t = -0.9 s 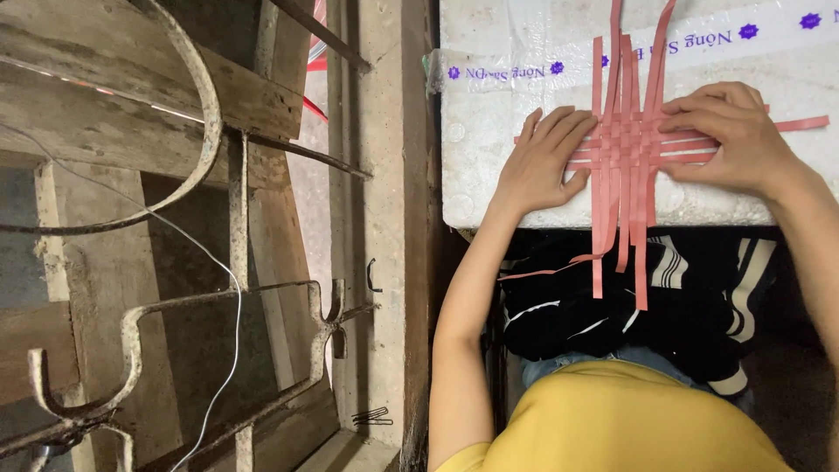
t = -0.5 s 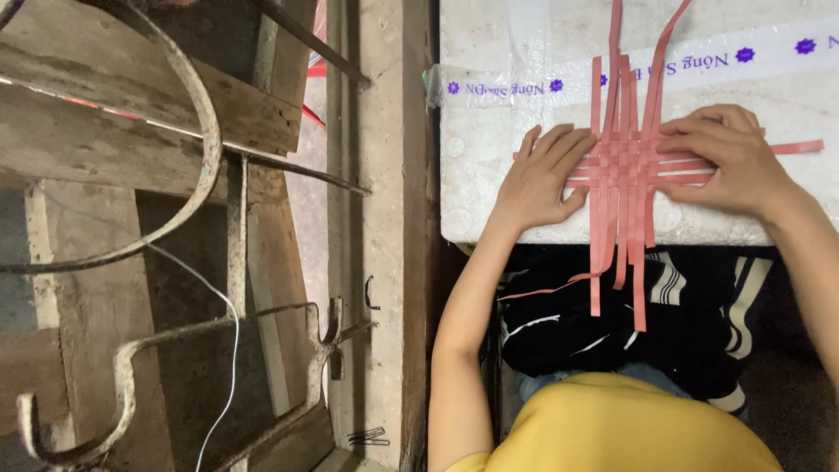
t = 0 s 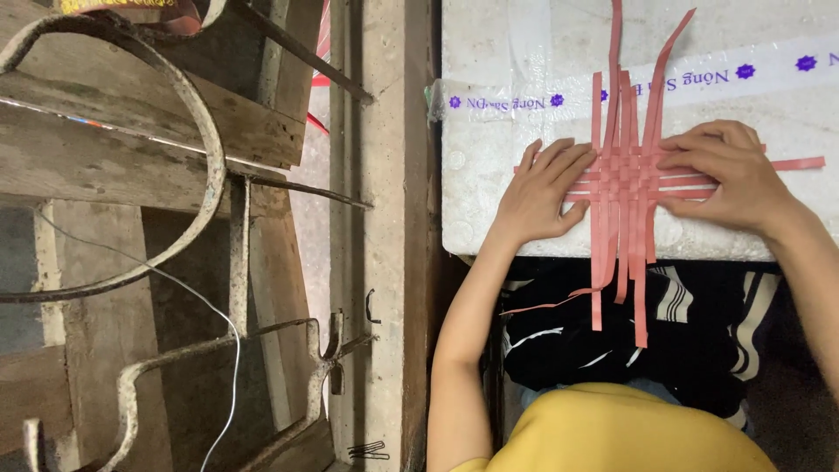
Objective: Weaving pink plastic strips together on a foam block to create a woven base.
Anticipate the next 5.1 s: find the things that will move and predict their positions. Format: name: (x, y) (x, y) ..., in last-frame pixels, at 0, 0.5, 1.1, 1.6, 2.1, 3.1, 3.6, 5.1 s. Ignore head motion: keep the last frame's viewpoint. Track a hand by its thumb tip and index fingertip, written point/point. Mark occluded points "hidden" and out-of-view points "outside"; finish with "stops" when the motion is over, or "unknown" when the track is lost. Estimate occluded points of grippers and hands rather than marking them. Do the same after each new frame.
right hand: (663, 210)/(659, 168) (667, 210)/(662, 168) (668, 212)/(664, 177) (668, 210)/(662, 177) (666, 211)/(661, 171) (663, 217)/(656, 177) (665, 220)/(658, 175) (661, 208)/(670, 195)

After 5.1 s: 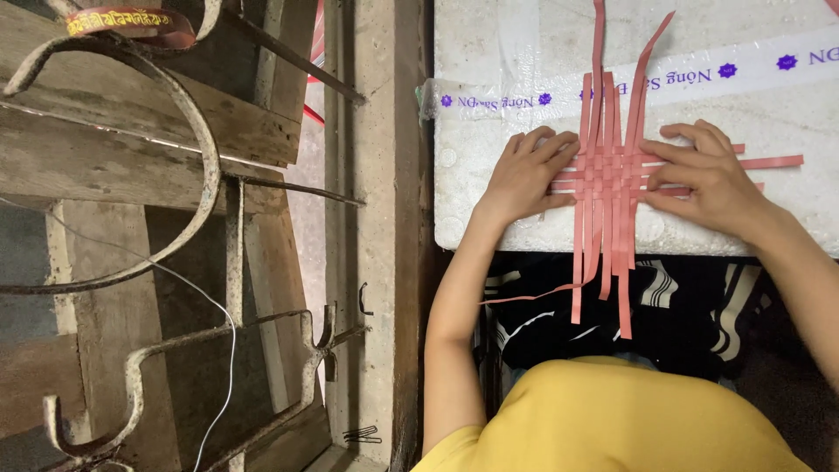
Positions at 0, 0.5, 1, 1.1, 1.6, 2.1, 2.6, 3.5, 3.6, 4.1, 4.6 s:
left hand: (575, 200)/(577, 144) (577, 193)/(577, 143) (615, 191)/(623, 143) (615, 188)/(622, 144) (629, 203)/(632, 146) (633, 214)/(625, 141) (633, 210)/(619, 133) (634, 216)/(646, 160) stops
right hand: (642, 204)/(651, 191) (639, 195)/(662, 193) (638, 196)/(660, 194) (638, 195)/(660, 193) (636, 197)/(641, 161) (638, 197)/(640, 163) (641, 196)/(638, 163) (624, 122)/(635, 127) (625, 120)/(633, 128) (618, 88)/(626, 73) (616, 82)/(623, 87)

